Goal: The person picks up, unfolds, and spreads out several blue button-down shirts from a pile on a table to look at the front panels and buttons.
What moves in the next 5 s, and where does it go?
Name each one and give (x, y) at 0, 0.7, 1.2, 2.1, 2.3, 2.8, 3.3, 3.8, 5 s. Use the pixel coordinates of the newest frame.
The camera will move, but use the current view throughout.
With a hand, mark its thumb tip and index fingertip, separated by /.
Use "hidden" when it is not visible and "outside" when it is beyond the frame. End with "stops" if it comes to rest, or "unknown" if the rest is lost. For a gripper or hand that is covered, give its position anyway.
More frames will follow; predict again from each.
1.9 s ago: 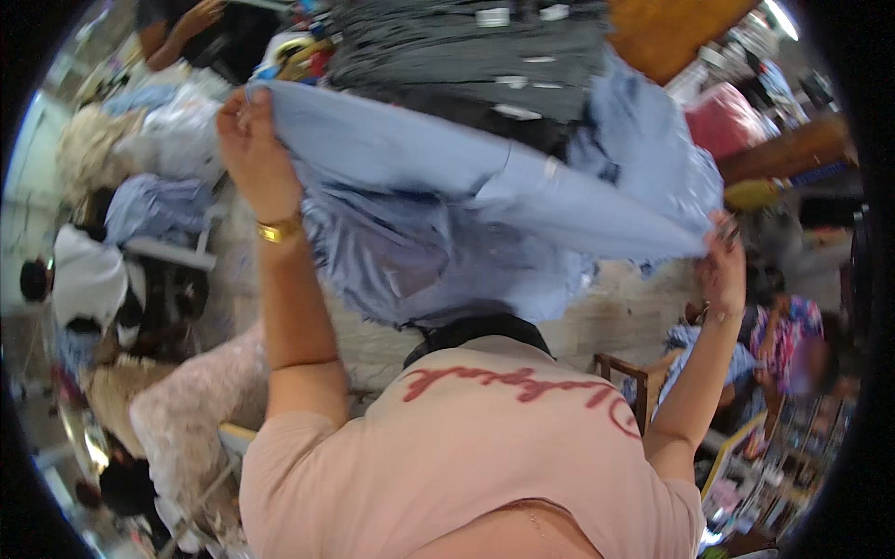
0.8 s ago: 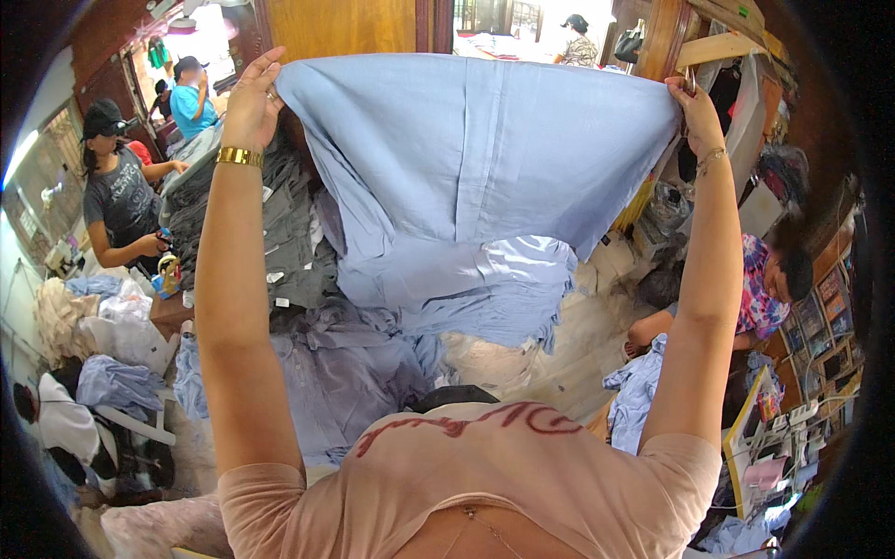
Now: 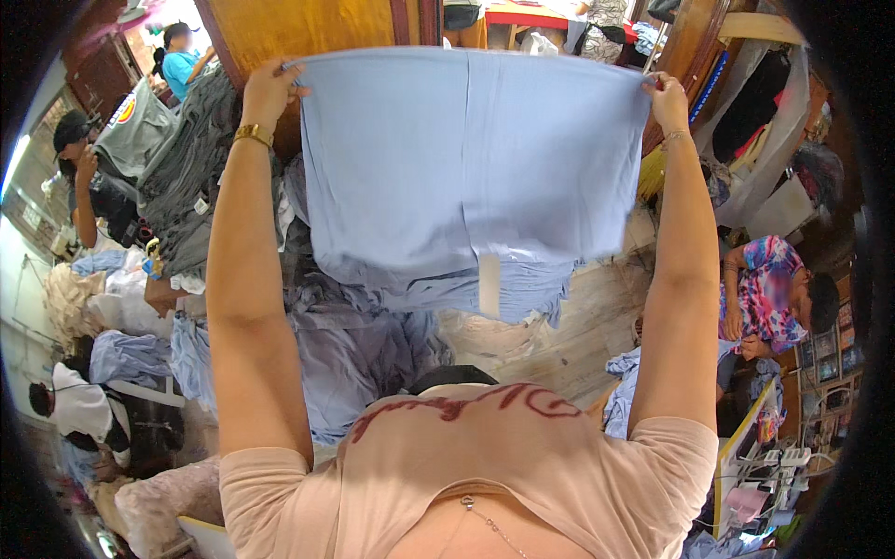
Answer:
light blue button-down shirt: (468, 161) (446, 229) (428, 229) (468, 226) stops
light blue button-down shirt: (357, 356) (357, 356) (357, 356) (319, 356) (326, 353) (315, 353) (249, 256) (270, 313) (331, 361)
small metal thread snips: (653, 80) (583, 252) (521, 264) (411, 378) (393, 393) (396, 402) (449, 247) hidden hidden
left hand: (302, 64)/(300, 61) (397, 261)/(400, 253) (343, 201)/(337, 189) (220, 390)/(214, 388) (226, 379)/(223, 380) (182, 372)/(191, 368) (55, 297)/(45, 281) (53, 299)/(58, 285) (210, 407)/(207, 397)
right hand: (647, 83)/(653, 77) (587, 253)/(582, 247) (517, 261)/(517, 260) (399, 377)/(404, 379) (390, 373)/(394, 381) (395, 365)/(396, 373) (422, 125)/(435, 154) (456, 194)/(445, 191) (425, 406)/(423, 402)

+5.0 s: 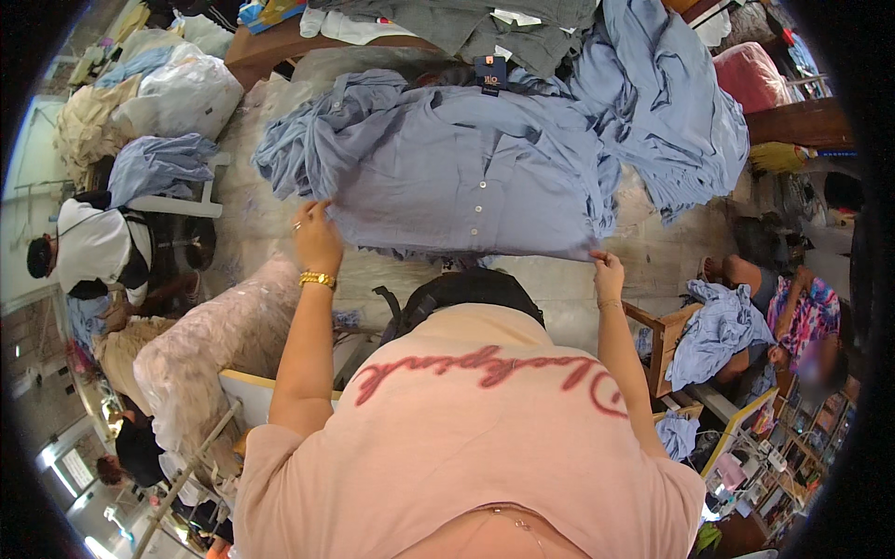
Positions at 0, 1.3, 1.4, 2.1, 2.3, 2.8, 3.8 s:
light blue button-down shirt: (468, 175) (457, 181) (454, 180) (462, 172) (466, 166) (563, 189) (588, 520)
small metal thread snips: hidden (483, 251) (477, 255) (517, 247) (530, 245) (616, 315) hidden
left hand: (326, 216)/(326, 201) (443, 243)/(445, 247) (445, 242)/(449, 245) (467, 216)/(478, 213) (471, 210)/(482, 207) (566, 246)/(579, 239) (590, 522)/(580, 524)
right hand: (599, 258)/(595, 253) (488, 257)/(485, 245) (481, 254)/(477, 241) (504, 243)/(500, 236) (526, 232)/(512, 232) (610, 302)/(609, 295) (550, 492)/(548, 498)

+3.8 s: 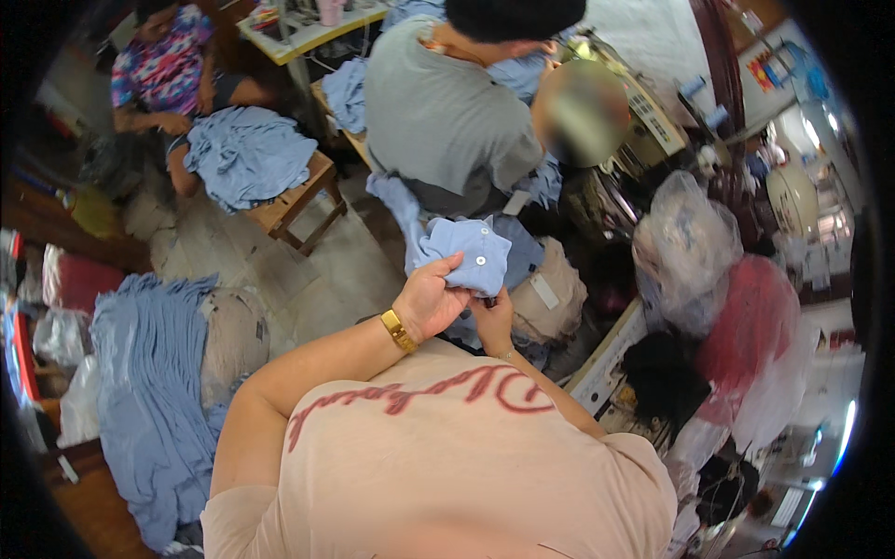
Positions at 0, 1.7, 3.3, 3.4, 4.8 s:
light blue button-down shirt: (459, 252) (600, 301) (241, 539) (246, 556) (311, 540)
left hand: (456, 252)/(475, 245) (563, 355)/(574, 358) outside outside (326, 535)/(328, 536)
right hand: (471, 290)/(482, 276) (687, 284)/(668, 257) (185, 384)/(166, 393) (144, 429)/(126, 440) (311, 523)/(303, 523)

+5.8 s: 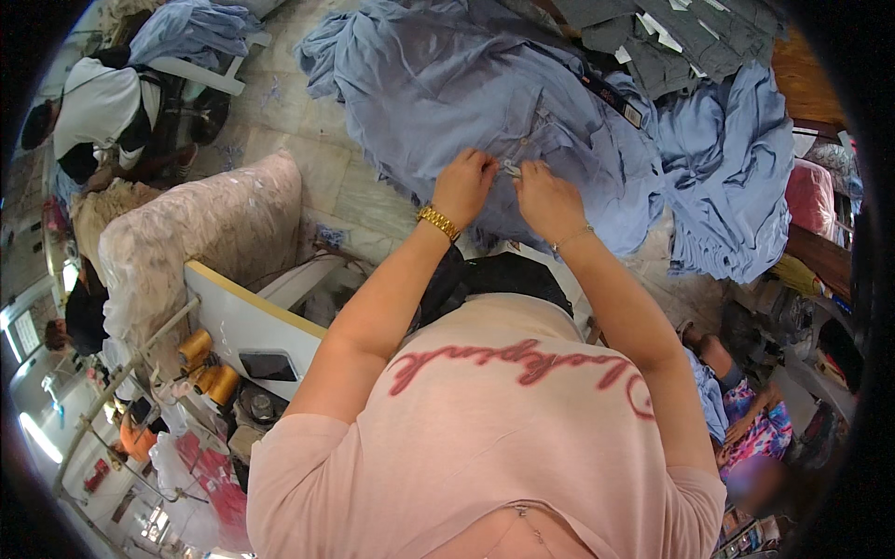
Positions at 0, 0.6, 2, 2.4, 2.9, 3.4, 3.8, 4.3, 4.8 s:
small metal thread snips: (510, 168) (525, 188) (493, 187) (542, 188) (550, 164) (526, 181) (509, 171) (531, 185) (521, 200)
left hand: (494, 167)/(489, 164) (471, 194)/(470, 185) (474, 195)/(473, 191) (463, 220)/(452, 222) (504, 169)/(507, 154) (494, 167)/(493, 161) (496, 169)/(493, 162) (476, 160)/(472, 163) (504, 151)/(516, 107)
right hand: (521, 182)/(529, 177) (524, 195)/(533, 187) (500, 197)/(508, 192) (537, 186)/(541, 180) (543, 158)/(536, 147) (519, 189)/(530, 178) (519, 184)/(525, 182) (527, 189)/(535, 180) (584, 151)/(595, 130)

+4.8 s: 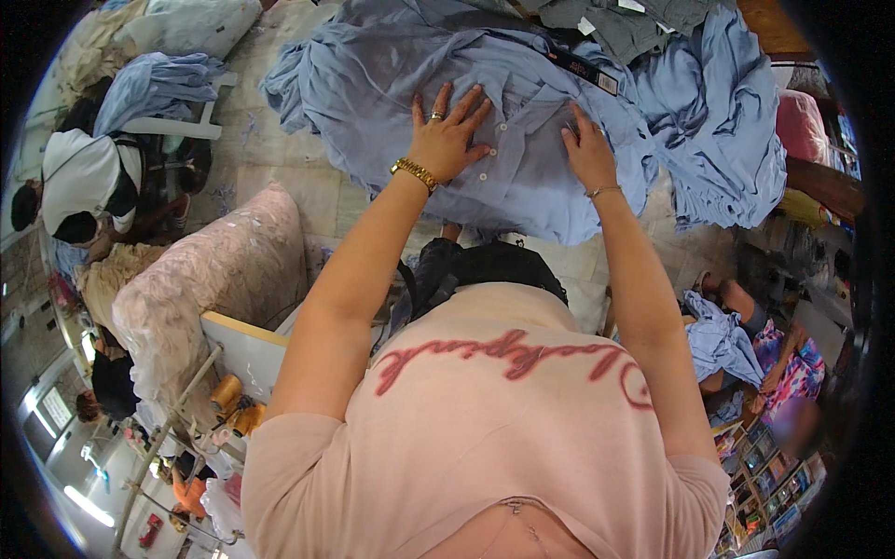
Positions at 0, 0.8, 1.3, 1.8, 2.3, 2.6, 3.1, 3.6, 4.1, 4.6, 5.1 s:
small metal thread snips: (513, 194) (501, 226) (548, 164) (541, 142) (541, 139) (553, 155) (534, 139) (551, 159) (557, 171) (559, 171) (575, 170)
left hand: (487, 148)/(489, 102) (492, 152)/(505, 157) (514, 151)/(514, 149) (512, 156)/(503, 152) (510, 153)/(508, 150) (509, 149)/(512, 148) (509, 147)/(508, 147) (501, 144)/(507, 147) (497, 142)/(505, 144) (506, 133)/(510, 141) (512, 146)/(512, 140)
right hand: (566, 130)/(573, 107) (506, 221)/(505, 215) (535, 158)/(530, 150) (527, 149)/(531, 146) (524, 140)/(528, 137) (530, 146)/(524, 145) (519, 140)/(528, 135) (533, 136)/(530, 139) (526, 160)/(534, 153) (530, 161)/(537, 154) (546, 159)/(553, 154)

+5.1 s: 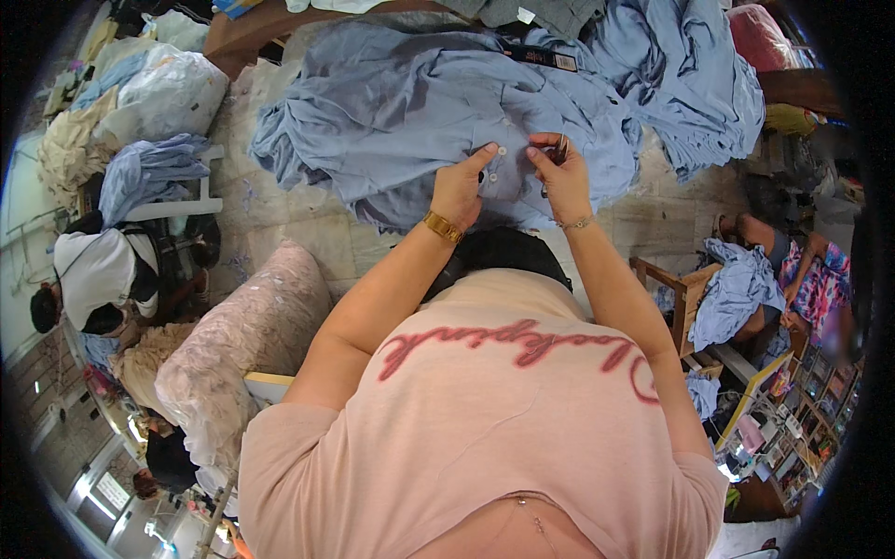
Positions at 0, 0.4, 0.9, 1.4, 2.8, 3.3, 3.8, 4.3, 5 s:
small metal thread snips: (558, 152) (524, 132) (553, 159) (528, 154) (544, 162) (531, 151) (528, 155) (540, 161) (534, 166)
left hand: (492, 147)/(492, 142) (491, 147)/(494, 143) (499, 168)/(500, 162) (509, 167)/(504, 156) (483, 161)/(485, 157) (502, 171)/(494, 157) (490, 168)/(490, 163) (489, 154)/(490, 149) (494, 165)/(492, 157)
right hand: (528, 150)/(533, 143) (510, 134)/(512, 128) (530, 158)/(530, 151) (517, 156)/(522, 150) (525, 160)/(522, 155) (514, 156)/(520, 153) (509, 166)/(511, 152) (515, 156)/(512, 155) (503, 176)/(510, 154)

